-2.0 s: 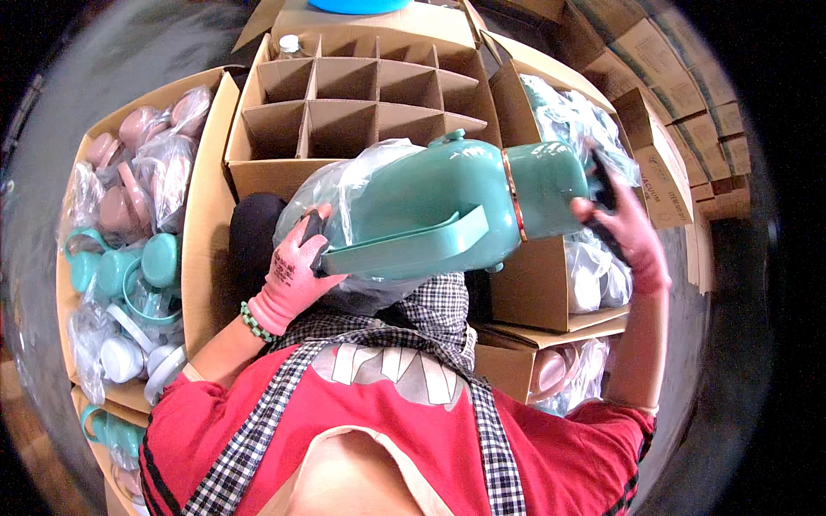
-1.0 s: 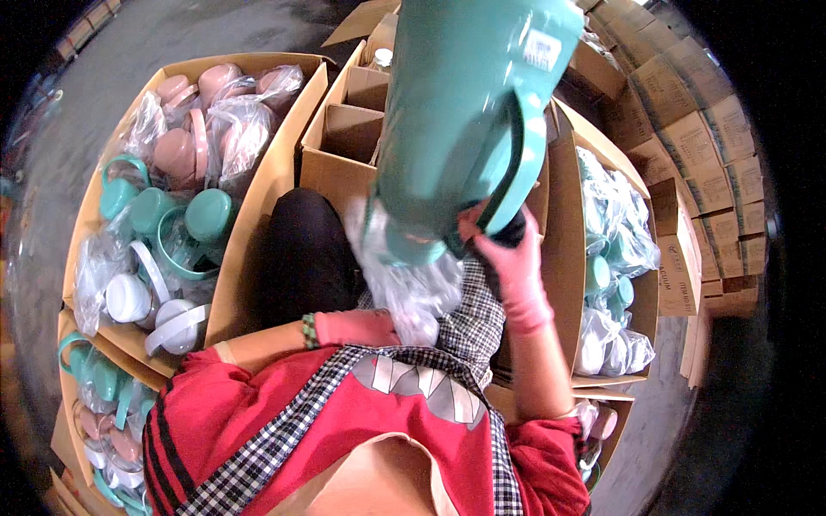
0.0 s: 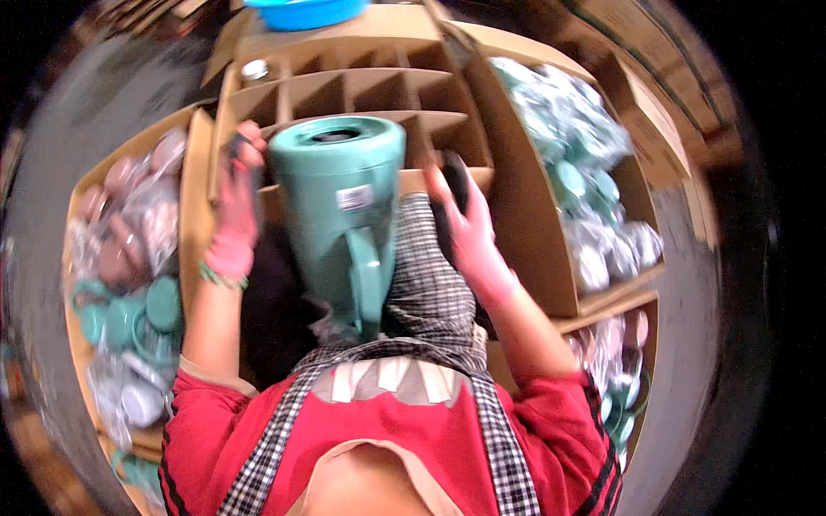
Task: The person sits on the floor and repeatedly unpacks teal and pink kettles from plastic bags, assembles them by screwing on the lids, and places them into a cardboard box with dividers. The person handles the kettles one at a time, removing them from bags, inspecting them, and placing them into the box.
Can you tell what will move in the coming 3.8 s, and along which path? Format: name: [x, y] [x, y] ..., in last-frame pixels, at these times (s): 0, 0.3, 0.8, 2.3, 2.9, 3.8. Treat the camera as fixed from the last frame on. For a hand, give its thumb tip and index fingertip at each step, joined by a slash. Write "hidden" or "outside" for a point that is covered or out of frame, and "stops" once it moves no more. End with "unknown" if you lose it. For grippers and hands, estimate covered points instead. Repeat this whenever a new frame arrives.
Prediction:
teal kettle with handle: [342, 226] [359, 220] [337, 237] [351, 265] [322, 246] [322, 246]
round teal screw-on base cap: [336, 139] [351, 150] [324, 168] [377, 156] [269, 96] [238, 127]
left hand: [254, 145]/[258, 130] [278, 130]/[314, 125] [239, 116]/[306, 122] [372, 227]/[318, 139] [258, 119]/[261, 107] [233, 136]/[237, 136]
right hand: [426, 177]/[423, 167] [417, 114]/[407, 112] [358, 193]/[383, 147] [477, 97]/[415, 95] [289, 103]/[259, 65] [264, 85]/[270, 64]

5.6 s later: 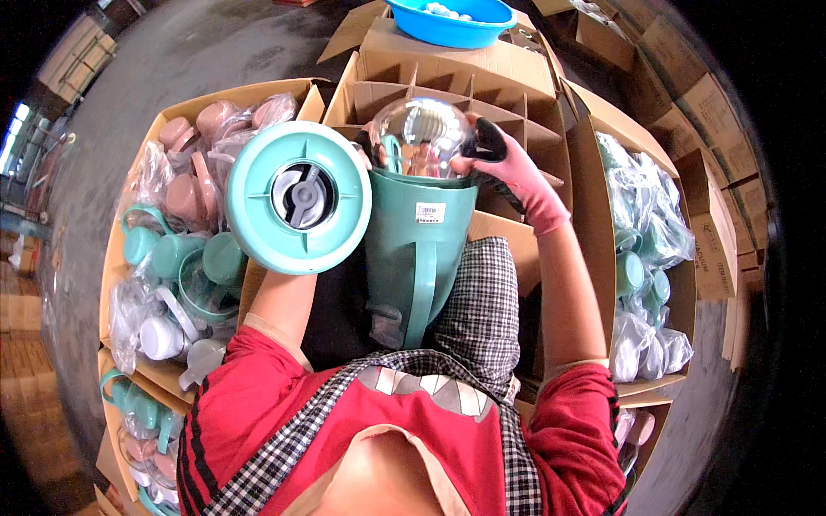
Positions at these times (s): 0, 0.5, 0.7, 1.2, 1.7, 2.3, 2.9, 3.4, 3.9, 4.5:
teal kettle with handle: [416, 252] [416, 252] [416, 252] [424, 255] [421, 253] [434, 257] [413, 256] [417, 257] [432, 275] [418, 264]
round teal screw-on base cap: [298, 197] [304, 209] [371, 135] [434, 176] [430, 181] [449, 189] [426, 188] [425, 191] [440, 216] [430, 204]
silver glass flask liner: [421, 139] [418, 203] [431, 210] hidden hidden hidden hidden hidden hidden hidden
left hand: [313, 152]/[330, 130] [331, 154]/[342, 129] [342, 124]/[325, 93] [405, 199]/[386, 137] [381, 151]/[399, 143] [394, 146]/[401, 141] [383, 142]/[396, 143] [389, 132]/[416, 153] [438, 212]/[409, 183] [395, 133]/[426, 148]
right hand: [460, 163]/[465, 121] [435, 224]/[433, 190] [473, 147]/[438, 147] [485, 160]/[467, 147] [472, 199]/[473, 173] [506, 148]/[471, 155] [498, 171]/[473, 174] [478, 183]/[471, 168] [473, 174]/[444, 169] [485, 196]/[480, 190]

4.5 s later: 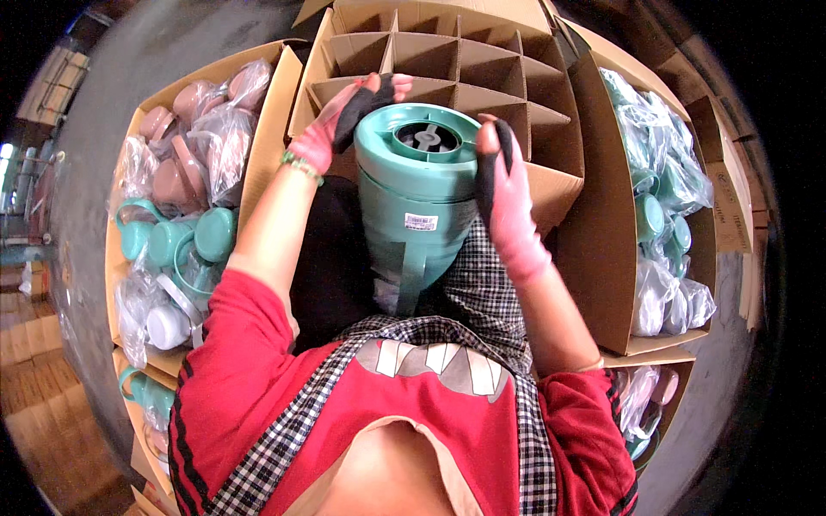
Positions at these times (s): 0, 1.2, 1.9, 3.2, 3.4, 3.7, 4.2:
teal kettle with handle: [416, 213] [410, 212] [421, 216] [427, 216] [433, 215] [428, 212] [463, 208]
round teal screw-on base cap: [422, 146] [413, 148] [436, 155] [463, 175] [467, 176] [466, 173] [505, 154]
left hand: [374, 75]/[413, 88] [359, 104]/[369, 100] [388, 131]/[401, 116] [406, 126]/[439, 127] [404, 122]/[438, 118] [386, 115]/[406, 121] [388, 163]/[407, 161]
right hand: [483, 131]/[478, 126] [488, 137]/[478, 134] [481, 136]/[459, 132] [478, 174]/[470, 170] [486, 179]/[473, 169] [480, 190]/[478, 161] [449, 281]/[443, 277]

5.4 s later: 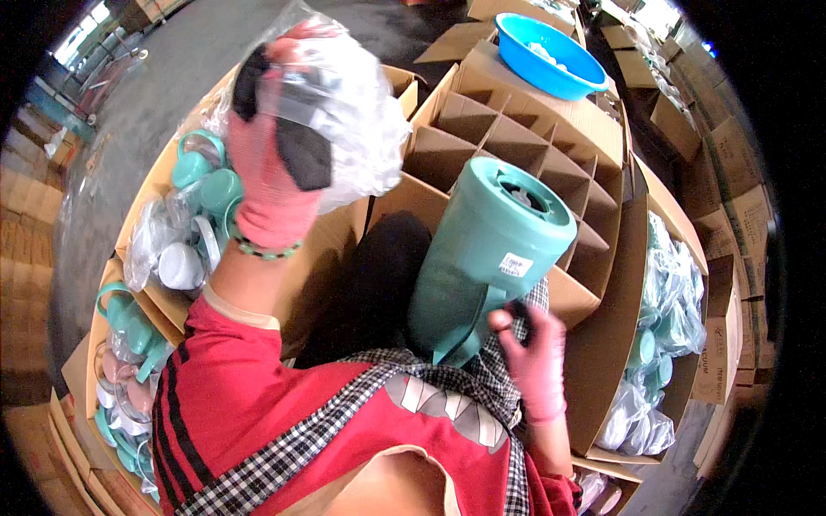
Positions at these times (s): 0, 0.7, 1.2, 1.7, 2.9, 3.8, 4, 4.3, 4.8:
teal kettle with handle: [484, 264] [484, 264] [484, 264] [488, 262] [572, 327] [691, 396] [687, 398] [704, 373] [668, 366]
clear plastic bag: [333, 116] [450, 237] [465, 146] [488, 211] [613, 287] [685, 370] [682, 373] [689, 360] [657, 378]
left hand: [285, 68]/[316, 45] [398, 117]/[416, 96] [419, 162]/[460, 169] [387, 265]/[404, 253] [497, 375]/[536, 294] [492, 357]/[517, 344] [489, 356]/[514, 342] [480, 355]/[506, 343] [482, 356]/[498, 338]
right hand: [482, 329]/[509, 304] [518, 318]/[526, 281] [545, 300]/[547, 277] [453, 330]/[466, 311] [530, 356]/[552, 337] [670, 412]/[671, 414] [667, 412]/[670, 414] [680, 391]/[674, 400] [648, 391]/[645, 396]

